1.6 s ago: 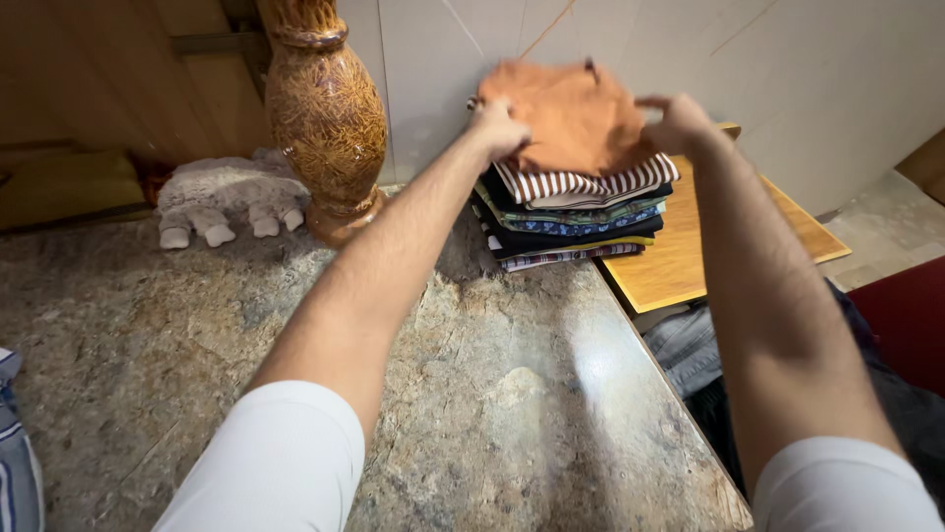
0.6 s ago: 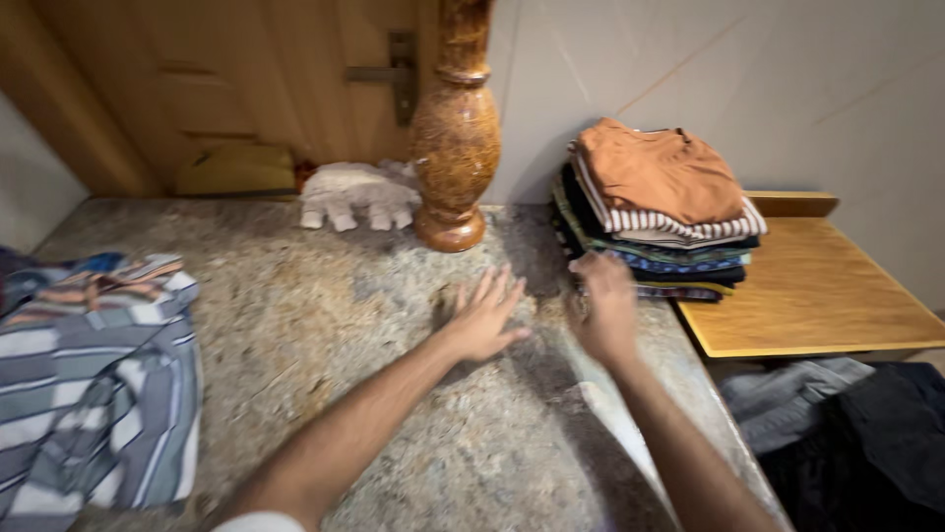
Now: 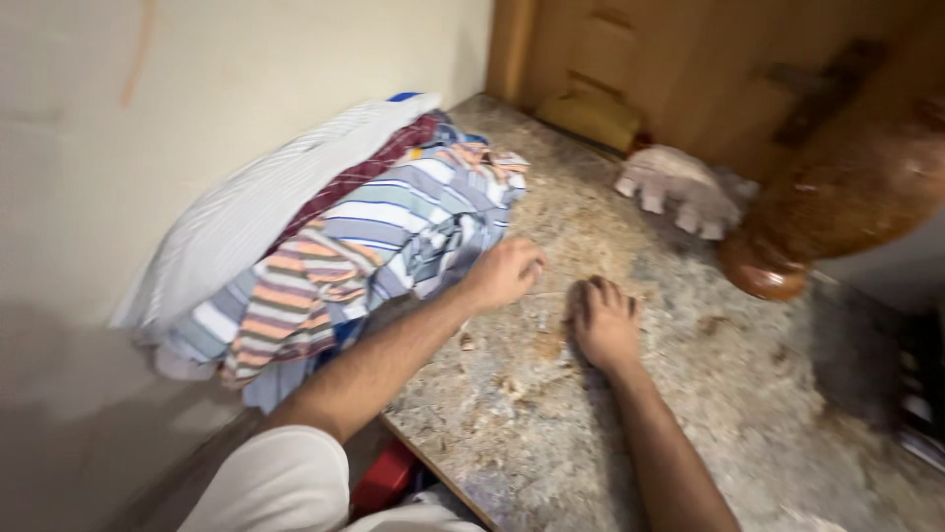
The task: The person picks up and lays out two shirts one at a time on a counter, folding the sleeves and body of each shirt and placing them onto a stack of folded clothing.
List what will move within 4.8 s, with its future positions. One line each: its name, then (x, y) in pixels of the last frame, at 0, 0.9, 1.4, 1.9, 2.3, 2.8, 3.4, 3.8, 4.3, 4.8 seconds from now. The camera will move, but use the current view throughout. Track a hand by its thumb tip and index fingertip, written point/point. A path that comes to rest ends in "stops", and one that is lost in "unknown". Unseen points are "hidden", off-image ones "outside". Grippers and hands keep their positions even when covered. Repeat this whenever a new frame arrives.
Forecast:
blue, green and white striped shirt: (411, 219) (308, 293) (455, 313) (492, 328) (568, 284) (590, 259) (550, 286) (551, 311) (541, 325) (511, 316)
peach and olive striped shirt: (295, 303) (402, 273) (507, 263) (475, 265) (424, 213) (415, 207) (306, 136) (378, 182) stops
left hand: (537, 271)/(543, 264) (493, 272)/(503, 270) (506, 230)/(506, 228) (478, 183)/(471, 191) (283, 41)/(285, 37) (478, 266)/(500, 244) (261, 104)/(221, 55) (457, 236)/(457, 215) (693, 331)/(661, 315) (670, 339)/(662, 325)
right hand: (576, 309)/(586, 281) (583, 304)/(586, 294) (500, 308)/(500, 288) (558, 311)/(552, 306) (701, 299)/(704, 303) (563, 294)/(564, 256) (597, 310)/(598, 303) (591, 381)/(595, 359) (696, 397)/(724, 381) (653, 388)/(654, 375)

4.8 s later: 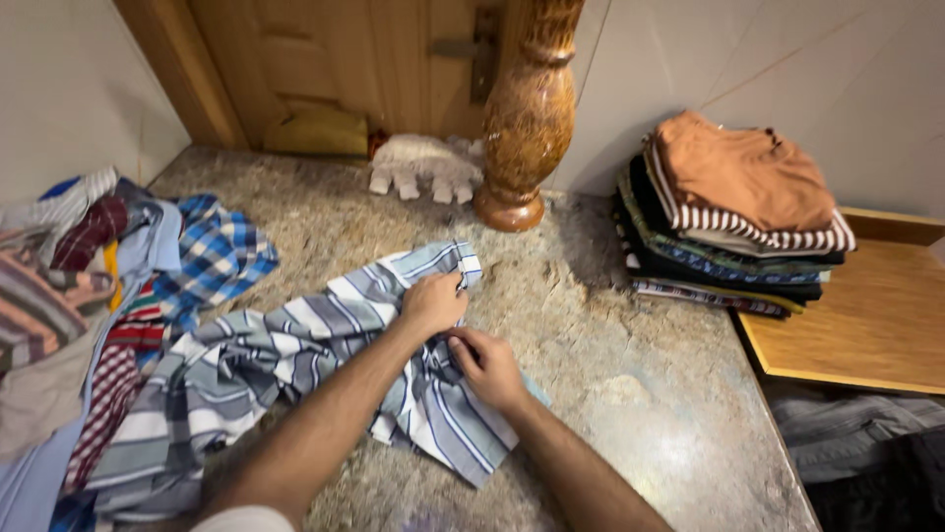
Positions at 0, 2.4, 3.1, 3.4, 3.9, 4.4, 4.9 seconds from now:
blue, green and white striped shirt: (332, 347) (429, 232) (464, 381) (454, 398) (464, 408) (458, 393) (456, 387)
left hand: (462, 294)/(454, 285) (134, 155)/(152, 141) (348, 270)/(317, 239) (362, 337)/(338, 298) (358, 296)/(325, 294) (344, 268)/(348, 281) (347, 285)/(363, 244)
right hand: (454, 346)/(451, 335) (706, 224)/(707, 216) (584, 313)/(614, 281) (566, 382)/(595, 340) (605, 311)/(637, 315) (620, 305)/(632, 307) (627, 316)/(616, 303)

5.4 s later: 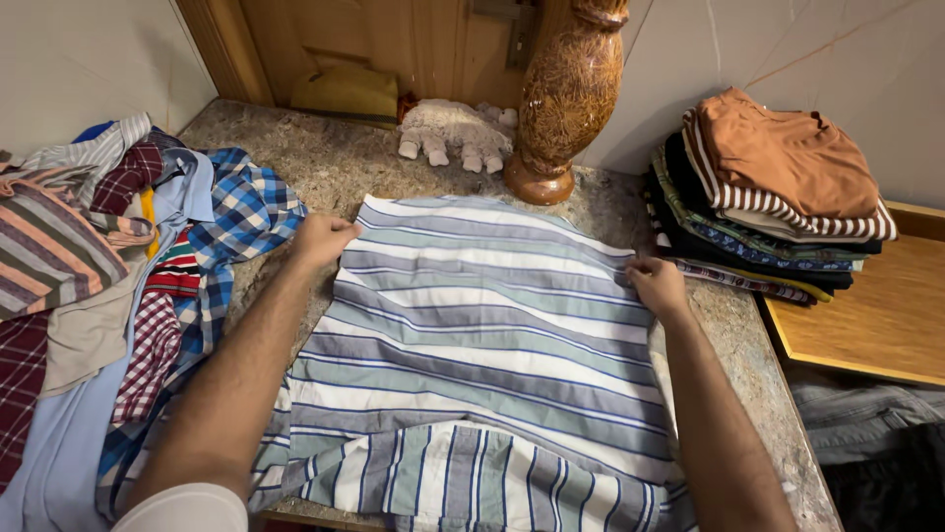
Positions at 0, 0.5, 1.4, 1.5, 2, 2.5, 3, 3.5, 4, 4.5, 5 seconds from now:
blue, green and white striped shirt: (480, 355) (484, 351) (483, 364) (484, 367) (476, 362) (483, 336) (487, 324) (484, 343) stops
left hand: (358, 236)/(355, 233) (431, 230)/(426, 209) (406, 249)/(383, 217) (403, 258)/(380, 225) (377, 229)/(372, 208) (374, 182)/(371, 172) (359, 173)/(355, 167) (326, 293)/(330, 281) (463, 276)/(441, 225) (485, 332)/(470, 327) (459, 250)/(431, 229)
right hand: (628, 274)/(628, 267) (594, 252)/(610, 220) (593, 273)/(616, 249) (594, 283)/(618, 255) (618, 274)/(625, 254) (627, 223)/(627, 220) (650, 221)/(658, 225) (644, 336)/(640, 322) (543, 270)/(558, 250) (522, 357)/(518, 355) (551, 271)/(569, 260)

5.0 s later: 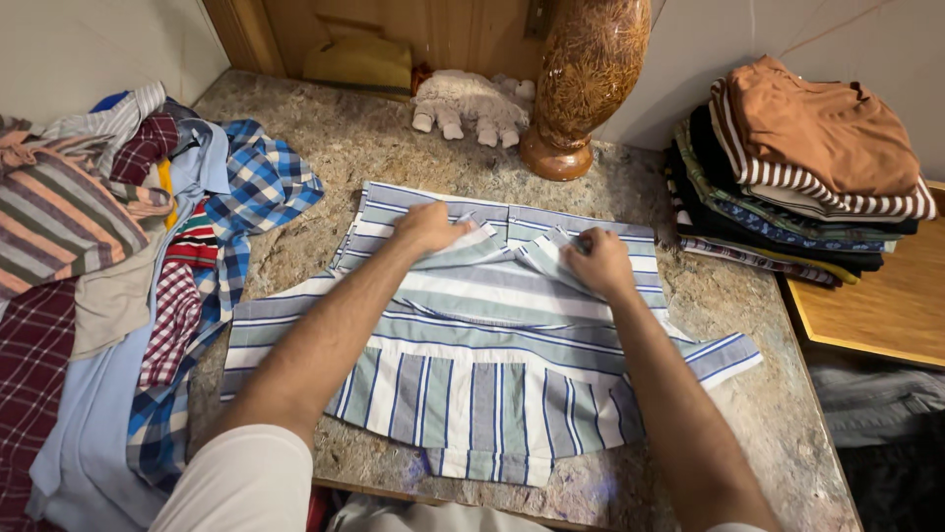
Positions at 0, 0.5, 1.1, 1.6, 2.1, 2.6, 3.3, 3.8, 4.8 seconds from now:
blue, green and white striped shirt: (495, 325) (493, 324) (494, 326) (495, 323) (496, 278) (495, 269) (503, 273) (495, 272) (492, 271)
left hand: (471, 226)/(442, 204) (472, 256)/(466, 254) (486, 249)/(465, 207) (431, 228)/(411, 191) (462, 248)/(444, 213) (461, 241)/(446, 201) (617, 309)/(616, 260) (619, 312)/(615, 265) (601, 284)/(599, 267)
right hand: (564, 249)/(583, 238) (557, 249)/(566, 234) (516, 248)/(535, 213) (586, 245)/(611, 215) (540, 268)/(566, 240) (593, 285)/(618, 246) (678, 294)/(697, 265) (722, 320)/(758, 317) (673, 265)/(667, 249)

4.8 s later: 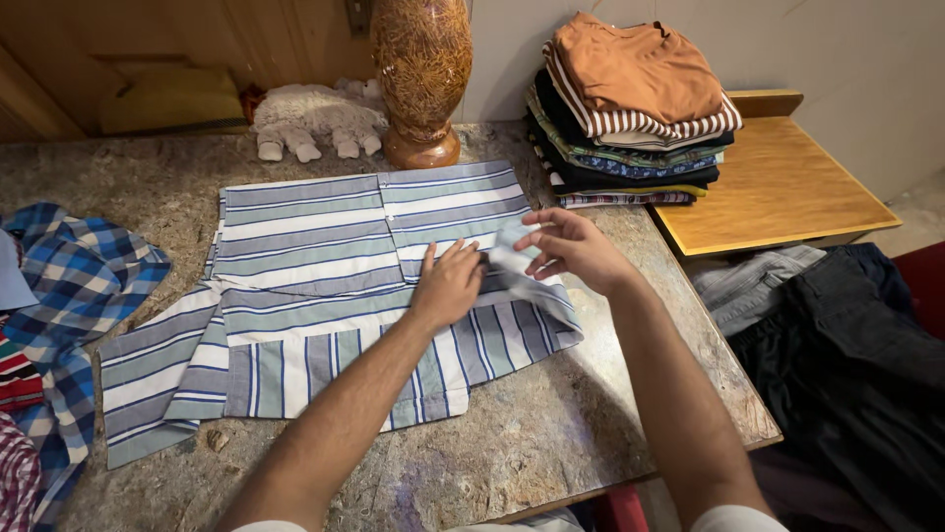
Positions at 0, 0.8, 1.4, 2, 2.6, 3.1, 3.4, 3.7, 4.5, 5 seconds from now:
blue, green and white striped shirt: (376, 293) (381, 296) (378, 292) (370, 301) (374, 283) (380, 293) (390, 288) (390, 286) (380, 276) (379, 274)
left hand: (486, 271)/(482, 254) (477, 261)/(470, 260) (497, 297)/(489, 255) (256, 311)/(246, 288) (129, 362)/(78, 385) (168, 247)/(168, 238) (226, 294)/(205, 269) (239, 334)/(221, 304) (205, 404)/(189, 394) (224, 389)/(207, 401)
right hand: (539, 237)/(531, 223) (555, 248)/(552, 231) (502, 274)/(517, 234) (457, 272)/(461, 238) (335, 361)/(328, 305) (339, 361)/(334, 303) (341, 361)/(338, 302) (336, 336)/(339, 291) (186, 265)/(192, 265) (207, 241)/(225, 233)

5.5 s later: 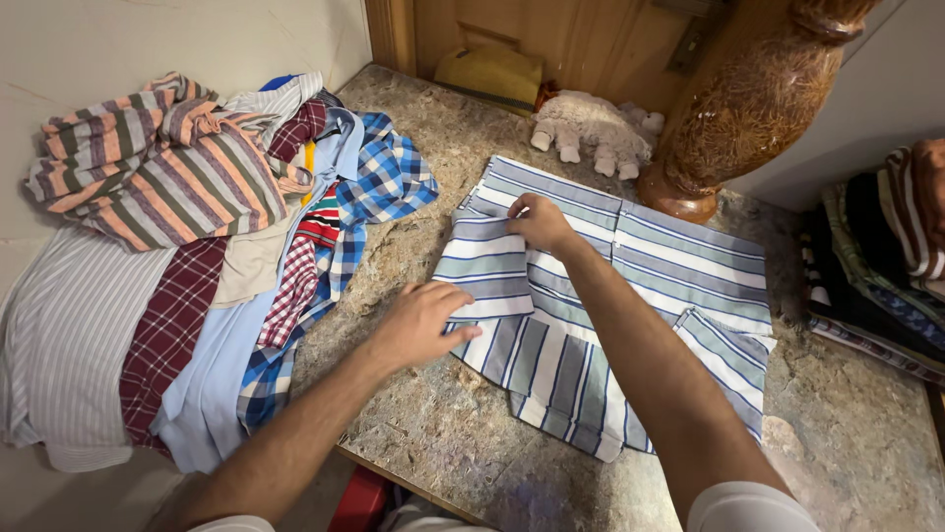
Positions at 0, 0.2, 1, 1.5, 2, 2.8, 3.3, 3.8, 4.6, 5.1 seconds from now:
blue, green and white striped shirt: (602, 303) (607, 304) (592, 315) (574, 313) (585, 314) (547, 308) (548, 303) (570, 324) (566, 315) (598, 334)
left hand: (477, 332)/(470, 300) (485, 265)/(483, 256) (493, 279)/(484, 232) (758, 485)/(757, 453) (788, 484)/(758, 449) (627, 409)/(623, 390) (631, 431)/(654, 382) (499, 297)/(490, 274) (444, 314)/(430, 307) (549, 343)/(566, 317)
right hand: (511, 230)/(514, 222) (507, 232)/(524, 211) (776, 357)/(784, 352) (729, 296)/(756, 298) (758, 283)/(782, 268) (638, 248)/(643, 224) (609, 253)/(640, 225) (618, 214)/(634, 204) (453, 216)/(464, 194) (582, 214)/(575, 205)

